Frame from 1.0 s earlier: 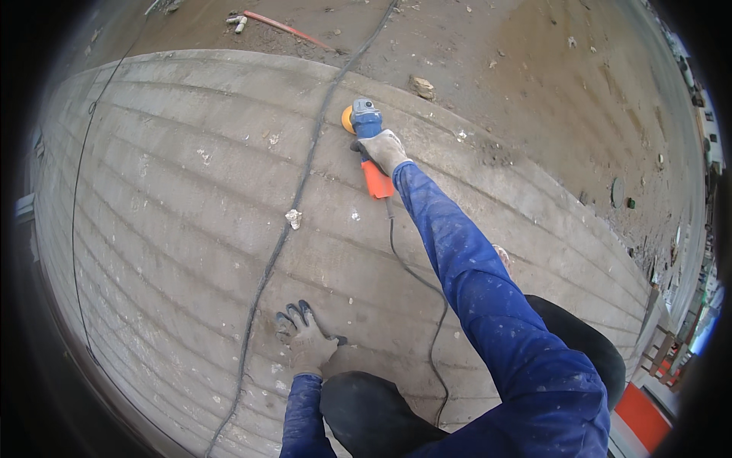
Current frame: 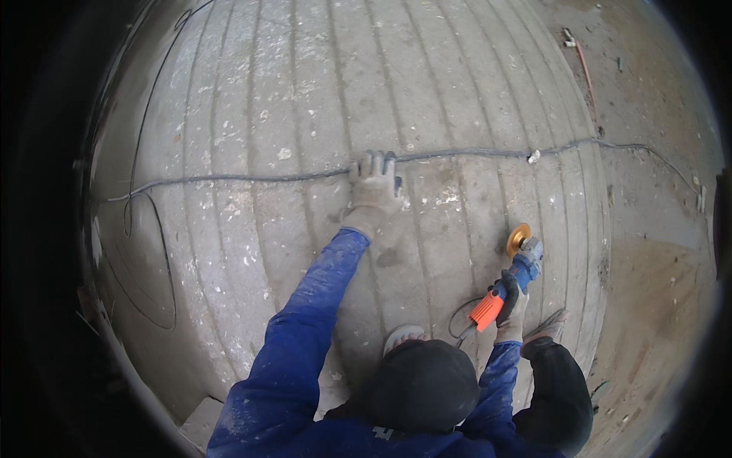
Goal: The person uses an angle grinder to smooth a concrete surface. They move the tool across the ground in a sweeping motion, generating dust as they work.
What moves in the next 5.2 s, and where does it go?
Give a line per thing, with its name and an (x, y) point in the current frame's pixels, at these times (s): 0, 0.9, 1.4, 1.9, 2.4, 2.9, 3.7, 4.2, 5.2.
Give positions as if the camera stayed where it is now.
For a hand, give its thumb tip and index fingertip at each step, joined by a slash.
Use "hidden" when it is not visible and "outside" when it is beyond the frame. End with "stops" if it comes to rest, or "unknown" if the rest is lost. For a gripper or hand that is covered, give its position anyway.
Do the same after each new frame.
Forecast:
blue and orange angle grinder: (511, 281) (576, 293) (571, 278) (562, 206) (598, 269) (648, 360) (561, 445) outside (578, 446)
long thick grey cable: (349, 173) (352, 247) (325, 300) (307, 289) (309, 301) (341, 433) (400, 426) (405, 403) (405, 403)
left hand: (397, 184)/(386, 157) (354, 269)/(365, 244) (342, 300)/(338, 279) (309, 305)/(308, 291) (304, 331)/(303, 324) outside outside outside outside
right hand: (508, 275)/(504, 273) (579, 291)/(574, 282) (581, 279)/(575, 260) (572, 201)/(567, 179) (606, 266)/(601, 239) (662, 342)/(638, 343) (565, 442)/(555, 436) outside/(536, 457) (576, 442)/(572, 438)

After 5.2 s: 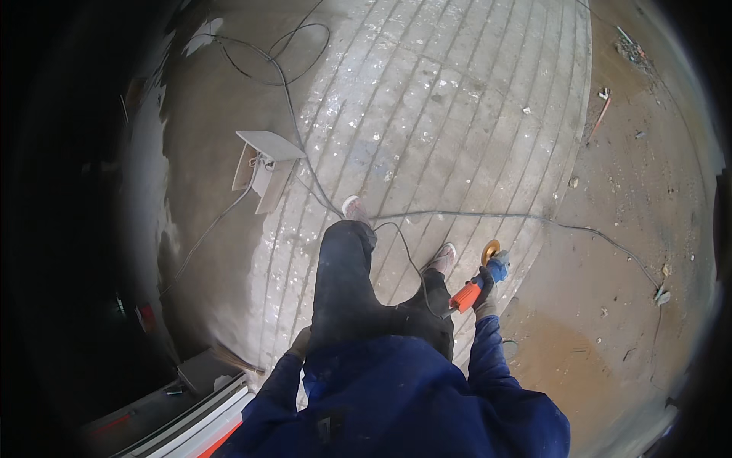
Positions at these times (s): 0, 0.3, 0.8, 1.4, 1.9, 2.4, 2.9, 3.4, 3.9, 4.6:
blue and orange angle grinder: (482, 282) (490, 282) (464, 258) (353, 240) (317, 249) (328, 223) (348, 151) (320, 106) (305, 98) (311, 96)
left hand: (322, 328)/(325, 323) (335, 312)/(338, 308) (304, 279)/(300, 268) (341, 294)/(342, 278) (326, 299)/(318, 281) (316, 247)/(341, 251) (356, 164)/(371, 171) (336, 121)/(328, 125) (324, 103)/(313, 115) (354, 139)/(342, 144)
right hand: (483, 267)/(480, 268) (492, 269)/(491, 270) (457, 256)/(464, 257) (361, 230)/(360, 233) (337, 234)/(338, 243) (355, 211)/(353, 222) (367, 158)/(366, 173) (392, 186)/(405, 177) (391, 169)/(406, 160) (388, 184)/(404, 178)

